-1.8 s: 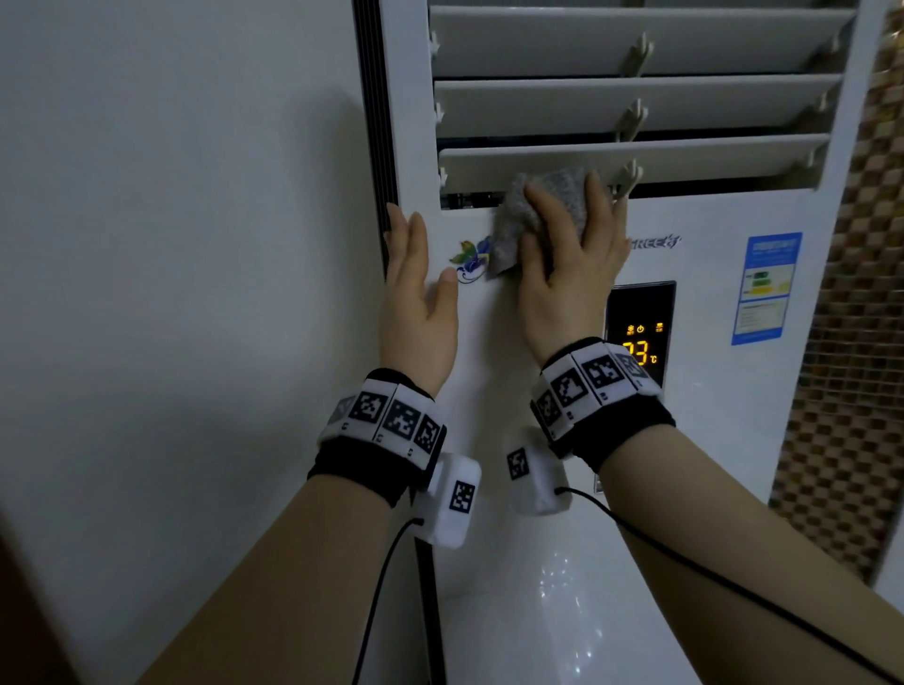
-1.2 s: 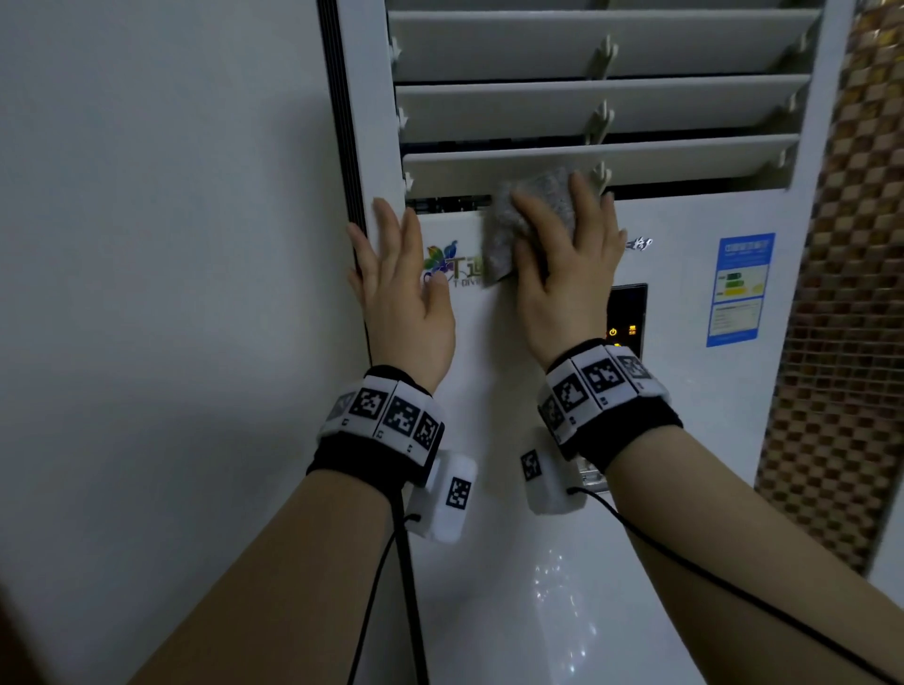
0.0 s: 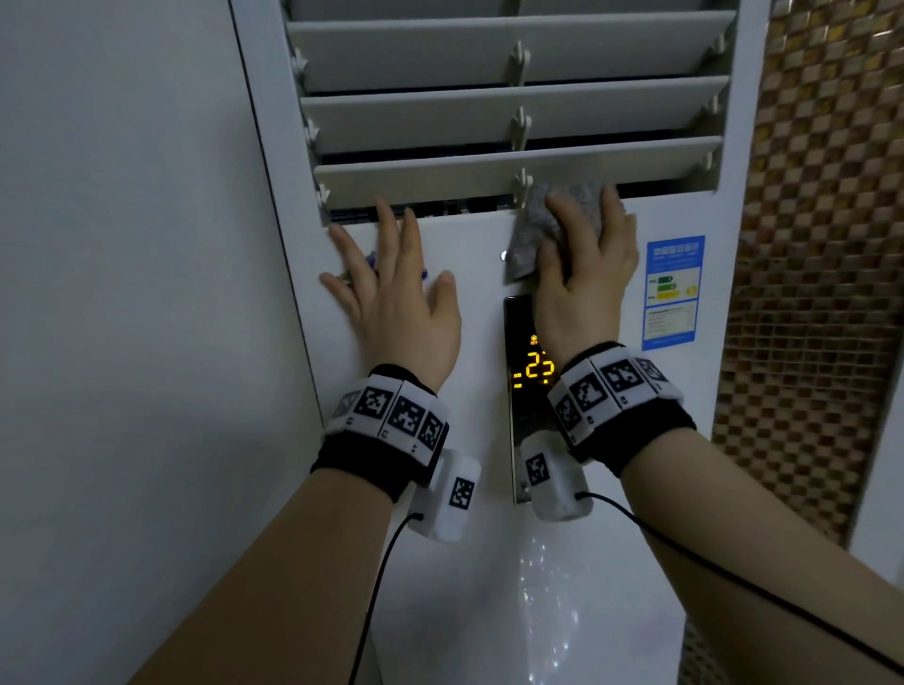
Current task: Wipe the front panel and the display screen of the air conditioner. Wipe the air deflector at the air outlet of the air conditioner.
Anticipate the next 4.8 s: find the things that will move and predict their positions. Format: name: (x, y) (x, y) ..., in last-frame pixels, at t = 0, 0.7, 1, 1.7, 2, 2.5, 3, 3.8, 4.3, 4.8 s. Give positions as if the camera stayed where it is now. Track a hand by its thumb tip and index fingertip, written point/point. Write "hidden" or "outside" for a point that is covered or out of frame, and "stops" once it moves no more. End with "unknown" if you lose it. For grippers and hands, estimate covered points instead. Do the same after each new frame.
gray cleaning cloth: (555, 226) (561, 233) (611, 222) (652, 221) (685, 211) (696, 198) (722, 160) (729, 123) (723, 98) (743, 54)
left hand: (435, 270)/(397, 208) (488, 262)/(452, 204) (504, 259)/(472, 204) (566, 252)/(539, 198) (568, 243)/(550, 194) (587, 222)/(558, 155) (630, 162)/(597, 83) (643, 126)/(603, 52) (653, 128)/(612, 51) (641, 95)/(605, 11)
right hand: (546, 246)/(548, 203) (558, 247)/(559, 207) (601, 240)/(606, 200) (639, 240)/(643, 202) (678, 225)/(684, 188) (694, 208)/(710, 165) (711, 177)/(728, 132) (742, 123)/(756, 83) (731, 102)/(747, 59) (759, 46)/(769, 5)

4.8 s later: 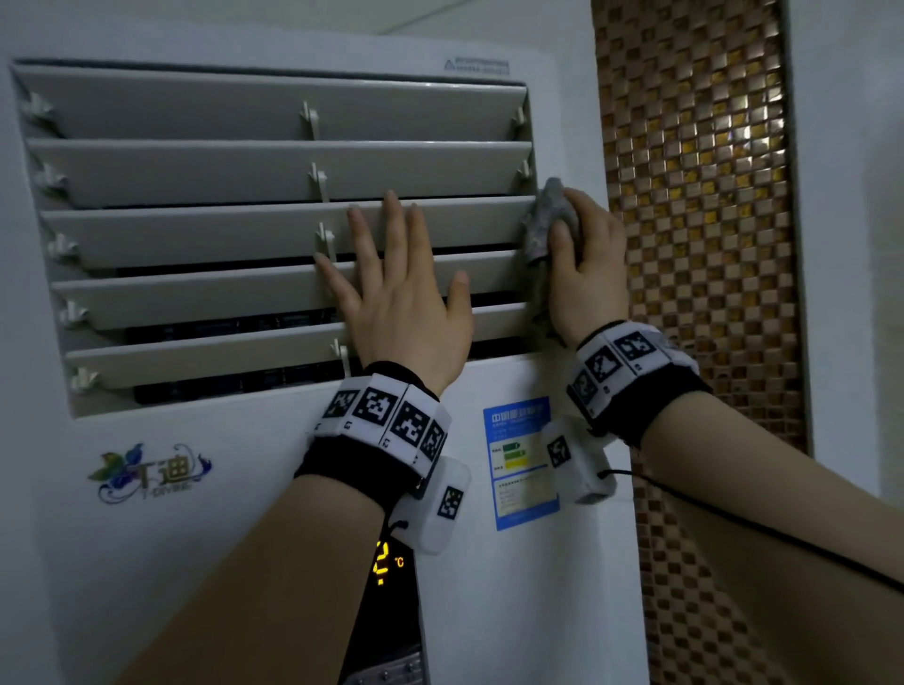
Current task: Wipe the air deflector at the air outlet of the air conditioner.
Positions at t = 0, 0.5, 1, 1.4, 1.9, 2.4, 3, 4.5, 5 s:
gray cleaning cloth: (551, 229) (546, 218) (554, 179) (548, 160) (539, 143) (529, 116) (518, 77) (433, 69) (366, 75)
left hand: (455, 267)/(405, 197) (448, 242)/(402, 175) (441, 225)/(392, 157) (434, 216)/(383, 146) (431, 200)/(383, 130) (425, 181)/(375, 113) (410, 155)/(355, 84) (312, 158)/(249, 92) (270, 164)/(203, 94)
right hand: (561, 225)/(565, 191) (549, 210)/(544, 177) (565, 163)/(560, 136) (559, 146)/(553, 123) (554, 123)/(548, 99) (535, 104)/(530, 83) (522, 67)/(514, 45) (427, 53)/(414, 37) (365, 47)/(364, 48)

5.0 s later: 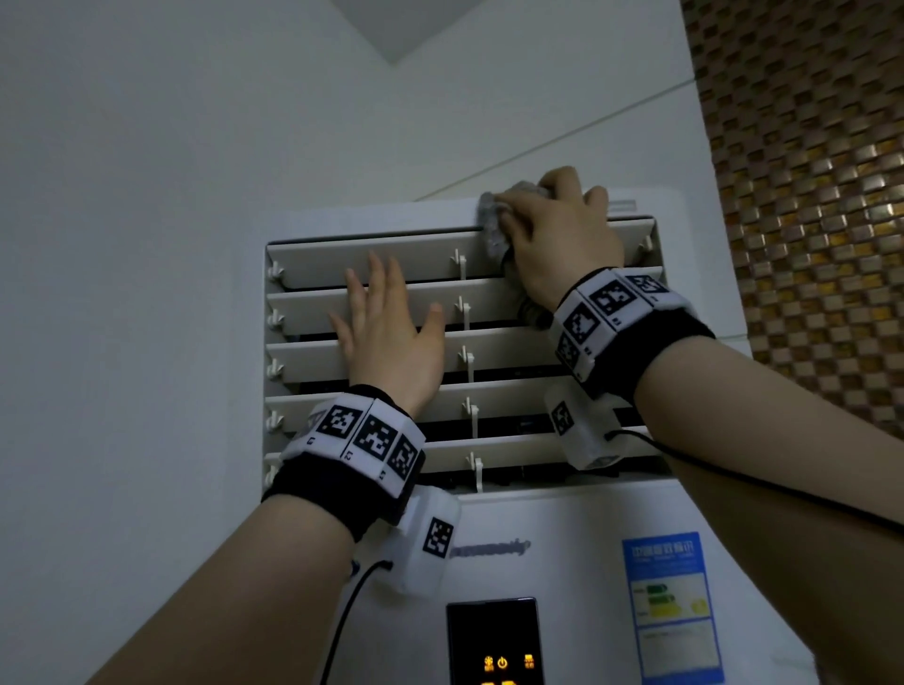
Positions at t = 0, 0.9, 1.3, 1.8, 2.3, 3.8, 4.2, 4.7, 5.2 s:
gray cleaning cloth: (507, 225) (467, 222) (423, 234) (420, 226) (361, 231) (248, 273) (253, 298) (257, 332) (256, 351)
left hand: (426, 299)/(382, 250) (392, 292)/(347, 244) (363, 294)/(317, 243) (336, 300)/(284, 250) (303, 302)/(254, 256) (231, 351)/(228, 300) (231, 375)/(230, 324) (232, 404)/(232, 355) (231, 432)/(234, 381)
right hand: (510, 206)/(506, 203) (459, 205)/(459, 201) (422, 212)/(423, 205) (413, 198)/(419, 199) (354, 205)/(359, 206) (231, 264)/(235, 256) (243, 291)/(239, 274) (243, 336)/(239, 312) (247, 343)/(244, 318)

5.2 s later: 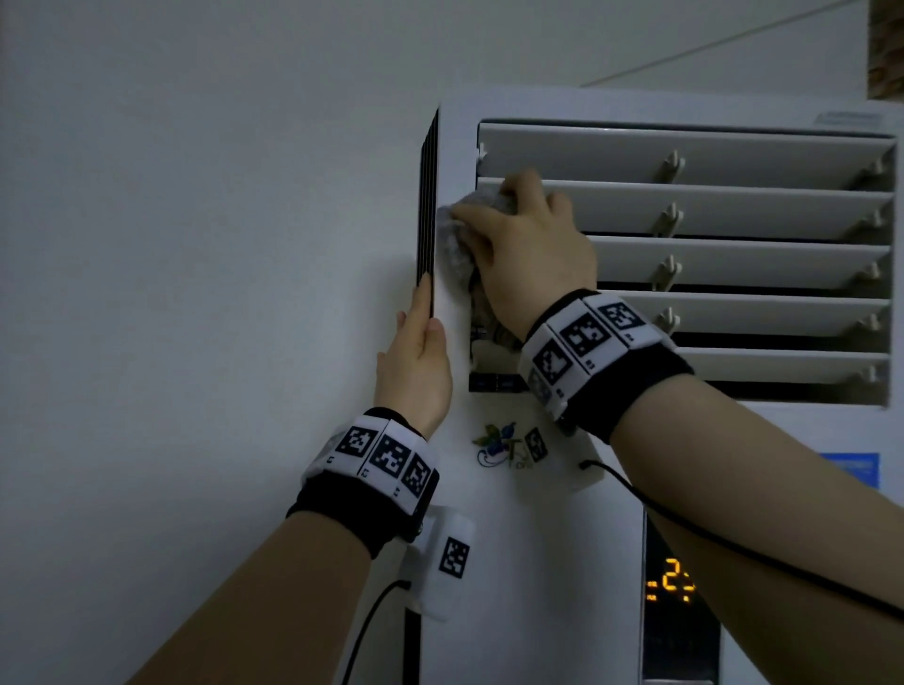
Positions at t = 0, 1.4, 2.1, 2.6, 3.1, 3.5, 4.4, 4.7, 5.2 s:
gray cleaning cloth: (469, 237) (492, 344) (549, 351) (517, 353) (570, 355) (583, 357) (581, 354) (636, 355) (703, 344)
left hand: (427, 319)/(423, 269) (413, 388)/(426, 351) (455, 365)/(439, 307) (460, 352)/(433, 298) (467, 344)/(422, 293) (486, 341)/(423, 288) (529, 338)/(500, 275) (538, 338)/(512, 274) (570, 337)/(538, 275)
right hand: (468, 227)/(456, 201) (470, 350)/(474, 326) (521, 356)/(522, 333) (505, 360)/(502, 348) (557, 360)/(544, 342) (576, 362)/(577, 326) (577, 362)/(584, 326) (627, 365)/(636, 329) (701, 353)/(714, 308)

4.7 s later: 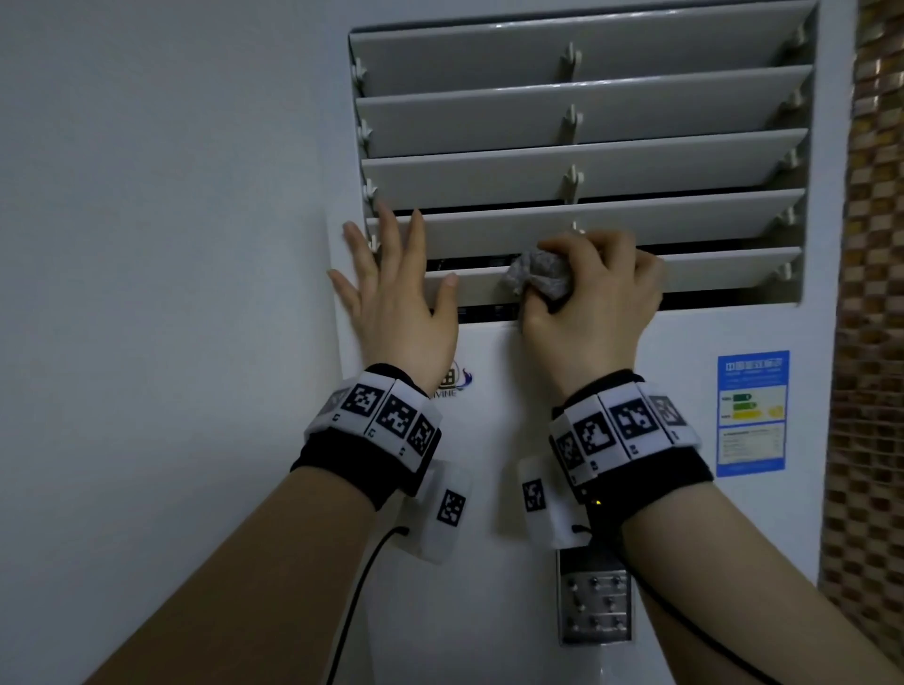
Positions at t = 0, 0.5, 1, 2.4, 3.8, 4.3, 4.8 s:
gray cleaning cloth: (540, 275) (597, 256) (640, 273) (635, 274) (741, 268) (747, 240) (761, 208)
left hand: (443, 269)/(408, 204) (474, 264)/(435, 202) (563, 257)/(511, 193) (569, 256)/(531, 191) (612, 258)/(579, 183) (615, 255)/(579, 184) (592, 230)/(545, 174)
right hand: (530, 287)/(538, 248) (596, 265)/(607, 216) (647, 274)/(652, 238) (636, 271)/(639, 243) (739, 272)/(733, 243) (745, 251)/(748, 213) (760, 212)/(766, 170)

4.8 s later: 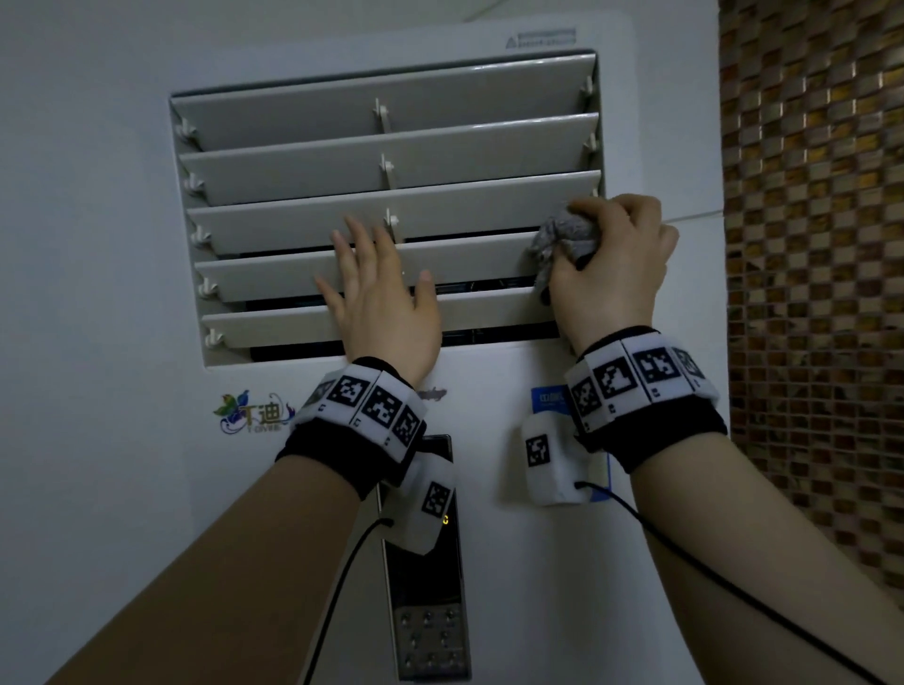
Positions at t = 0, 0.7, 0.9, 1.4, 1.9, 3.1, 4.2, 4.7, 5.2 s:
gray cleaning cloth: (566, 244) (555, 245) (533, 249) (540, 249) (471, 257) (440, 258) (334, 268) (333, 267) (277, 273)
left hand: (414, 268)/(367, 217) (408, 274)/(366, 221) (406, 273)/(363, 220) (393, 273)/(347, 225) (383, 275)/(330, 229) (317, 279)/(268, 228) (248, 281)/(208, 227) (218, 266)/(206, 220) (195, 276)/(177, 215)
right hand: (564, 248)/(568, 208) (561, 247)/(567, 208) (541, 251)/(538, 213) (534, 256)/(530, 216) (474, 261)/(470, 223) (438, 263)/(434, 226) (344, 271)/(335, 235) (336, 269)/(332, 233) (283, 280)/(274, 241)

